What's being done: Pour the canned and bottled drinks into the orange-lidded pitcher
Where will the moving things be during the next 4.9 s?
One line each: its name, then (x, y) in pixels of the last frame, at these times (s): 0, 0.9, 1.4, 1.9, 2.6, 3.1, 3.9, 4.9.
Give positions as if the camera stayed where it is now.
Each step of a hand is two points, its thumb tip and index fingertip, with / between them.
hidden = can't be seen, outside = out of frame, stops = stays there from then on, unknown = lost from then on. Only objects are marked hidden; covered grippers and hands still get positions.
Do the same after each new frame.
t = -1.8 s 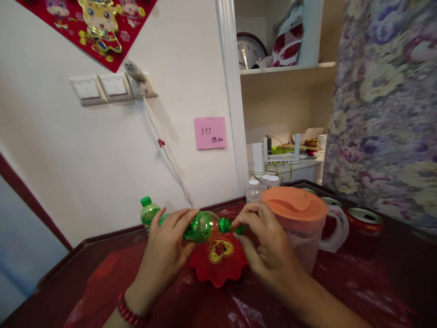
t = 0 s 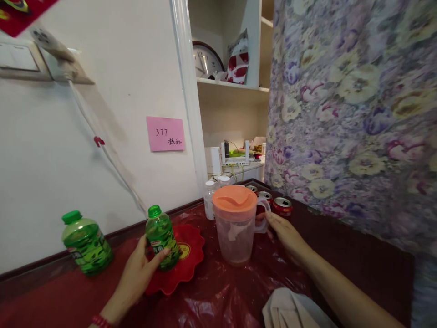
orange-lidded clear pitcher: (236, 225) (233, 232) (198, 212) (198, 203) (190, 201) (187, 199) (184, 198) (185, 196)
left hand: (168, 245)/(159, 229) (165, 252)/(160, 233) (166, 256)/(161, 234) (168, 258)/(162, 235) (170, 259)/(162, 238) stops
right hand: (265, 212)/(258, 220) (259, 195)/(259, 212) (206, 161)/(223, 179) (183, 157)/(201, 168) (171, 158)/(195, 165) (164, 159)/(193, 164) (157, 160)/(187, 163) (157, 159)/(186, 160)

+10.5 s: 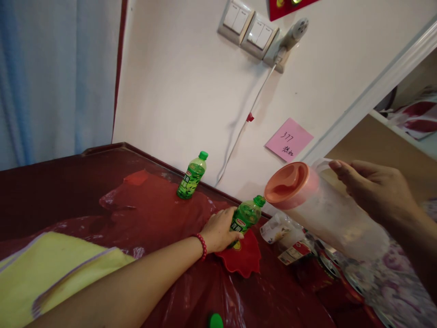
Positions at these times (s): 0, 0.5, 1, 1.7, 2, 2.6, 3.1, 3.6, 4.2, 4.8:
orange-lidded clear pitcher: (324, 213) (320, 215) (311, 228) (310, 269) (309, 270) (324, 278) stops
green bottle cap: (216, 321) (216, 321) (216, 321) (216, 321) (216, 321) (216, 321) (220, 302) (263, 195) stops
left hand: (242, 236)/(240, 213) (241, 236)/(240, 213) (240, 231)/(241, 210) (246, 225)/(242, 206) (248, 225)/(241, 206) (245, 229)/(242, 208) (244, 228)/(242, 209) (240, 229)/(243, 208) (239, 230)/(243, 210) (238, 233)/(241, 211)
right hand: (330, 163)/(338, 180) (328, 165)/(336, 184) (370, 203)/(358, 224) (410, 301)/(369, 302) (401, 306)/(362, 299) (299, 321)/(294, 314) (221, 306)/(220, 294) (264, 195)/(258, 187) (256, 192)/(256, 191) (257, 194)/(257, 193)

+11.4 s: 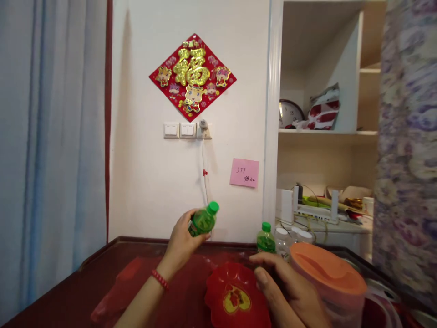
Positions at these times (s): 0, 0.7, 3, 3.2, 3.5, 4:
green plastic tea bottle: (202, 221) (226, 255) (232, 266) stops
orange-lidded clear pitcher: (326, 292) (326, 292) (325, 296) (323, 295) (308, 282) (299, 278)
green bottle cap: (213, 208) (254, 262) hidden hidden hidden hidden
left hand: (207, 232)/(200, 211) (211, 266)/(231, 240) (237, 264)/(228, 244) stops
right hand: (257, 272)/(249, 264) (256, 266)/(252, 256) (387, 308)/(378, 292) (363, 296)/(371, 302) (331, 265)/(339, 279) (330, 269)/(327, 273)

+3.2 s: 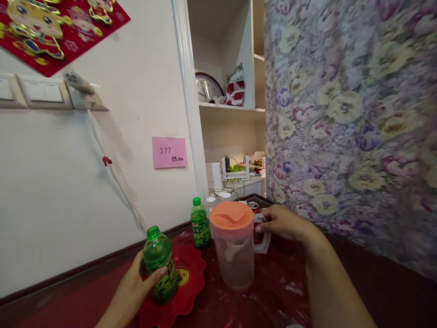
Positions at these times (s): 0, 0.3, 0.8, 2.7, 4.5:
green plastic tea bottle: (160, 265) (160, 265) (160, 265) (158, 276) (161, 272)
orange-lidded clear pitcher: (234, 246) (222, 244) (217, 243) hidden (177, 247)
left hand: (165, 261)/(157, 244) (165, 261)/(158, 244) (165, 262)/(159, 244) (164, 279)/(160, 249) (167, 284)/(160, 253)
right hand: (257, 230)/(261, 231) (239, 219)/(245, 226) (239, 222)/(239, 225) unknown

